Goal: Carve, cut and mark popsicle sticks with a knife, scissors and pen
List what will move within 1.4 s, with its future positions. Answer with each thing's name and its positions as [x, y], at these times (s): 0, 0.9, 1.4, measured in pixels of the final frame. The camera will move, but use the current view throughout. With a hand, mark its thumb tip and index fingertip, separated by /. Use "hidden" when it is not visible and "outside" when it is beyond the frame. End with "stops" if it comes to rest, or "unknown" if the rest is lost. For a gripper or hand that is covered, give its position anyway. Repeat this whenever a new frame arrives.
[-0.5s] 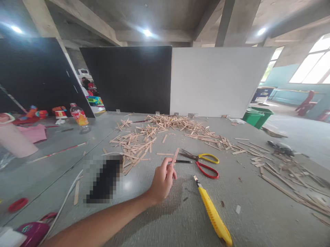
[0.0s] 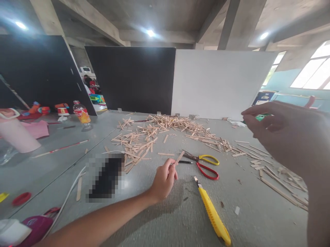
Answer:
wooden popsicle stick: [179, 158] [183, 166] [184, 167]
yellow utility knife: [212, 213] [204, 205] [204, 204]
left hand: [176, 165]/[178, 168] [178, 169]/[181, 174] [179, 170]/[181, 176]
right hand: [255, 116]/[248, 118] [203, 198]/[199, 202] [209, 198]/[205, 203]

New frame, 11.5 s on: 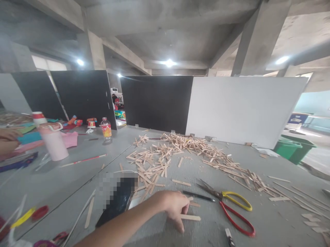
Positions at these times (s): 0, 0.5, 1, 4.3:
wooden popsicle stick: [190, 218] [195, 223] outside [205, 231]
left hand: [178, 239]/[181, 216] [184, 222]/[186, 223] outside/[223, 234] outside

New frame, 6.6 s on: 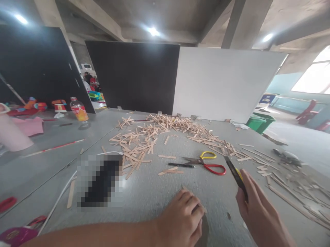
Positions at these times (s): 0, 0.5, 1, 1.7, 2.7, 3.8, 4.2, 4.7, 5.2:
wooden popsicle stick: [201, 206] [201, 207] [200, 207] [200, 208] [200, 209] [192, 201] [193, 201] [193, 202] [196, 202]
yellow utility knife: [239, 180] [233, 180] [233, 189] [239, 196] [244, 200] [263, 201] stops
black pen: [181, 165] [181, 165] [181, 165] [181, 165] [181, 165] [186, 169] [218, 180] [221, 185] [222, 183]
right hand: [239, 192]/[236, 171] [244, 198]/[229, 180] [256, 210]/[230, 188] [244, 200]/[232, 186] [245, 203]/[234, 196] [206, 175]/[198, 176] [200, 179]/[200, 180] [194, 179]/[202, 187] [193, 181]/[204, 191]

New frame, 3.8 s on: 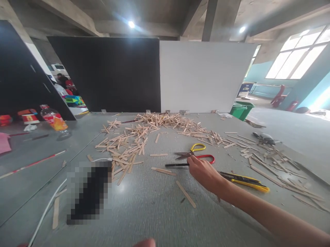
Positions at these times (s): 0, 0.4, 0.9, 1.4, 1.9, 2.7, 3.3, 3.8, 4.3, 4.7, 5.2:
black pen: [178, 165] [207, 171] [210, 175] [210, 173] [209, 175] stops
right hand: [196, 168]/[190, 170] [191, 172]/[191, 174] [186, 174]/[193, 180] [185, 176]/[196, 183] [184, 178]/[195, 187] stops

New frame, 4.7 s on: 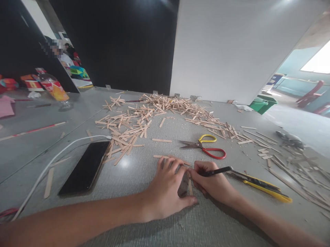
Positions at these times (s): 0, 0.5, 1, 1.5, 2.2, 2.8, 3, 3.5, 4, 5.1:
wooden popsicle stick: [190, 187] [190, 186] [190, 188] [188, 187] [185, 182] [185, 182] [185, 182] [185, 182] [185, 182] [190, 184]
left hand: [199, 205]/[191, 176] [198, 205]/[191, 176] [199, 206]/[191, 175] [198, 205]/[189, 174] [183, 186]/[187, 169] [177, 185]/[187, 169] [177, 184]/[187, 169] [176, 182]/[187, 167] [173, 181]/[185, 162] [191, 195]/[190, 173]
right hand: [187, 170]/[199, 181] [189, 170]/[199, 182] [188, 170]/[200, 180] [186, 169]/[198, 181] [185, 168]/[196, 182] [184, 170]/[196, 181] [186, 169]/[196, 180] [185, 169]/[196, 181] [190, 162]/[198, 173] [189, 167]/[197, 180]

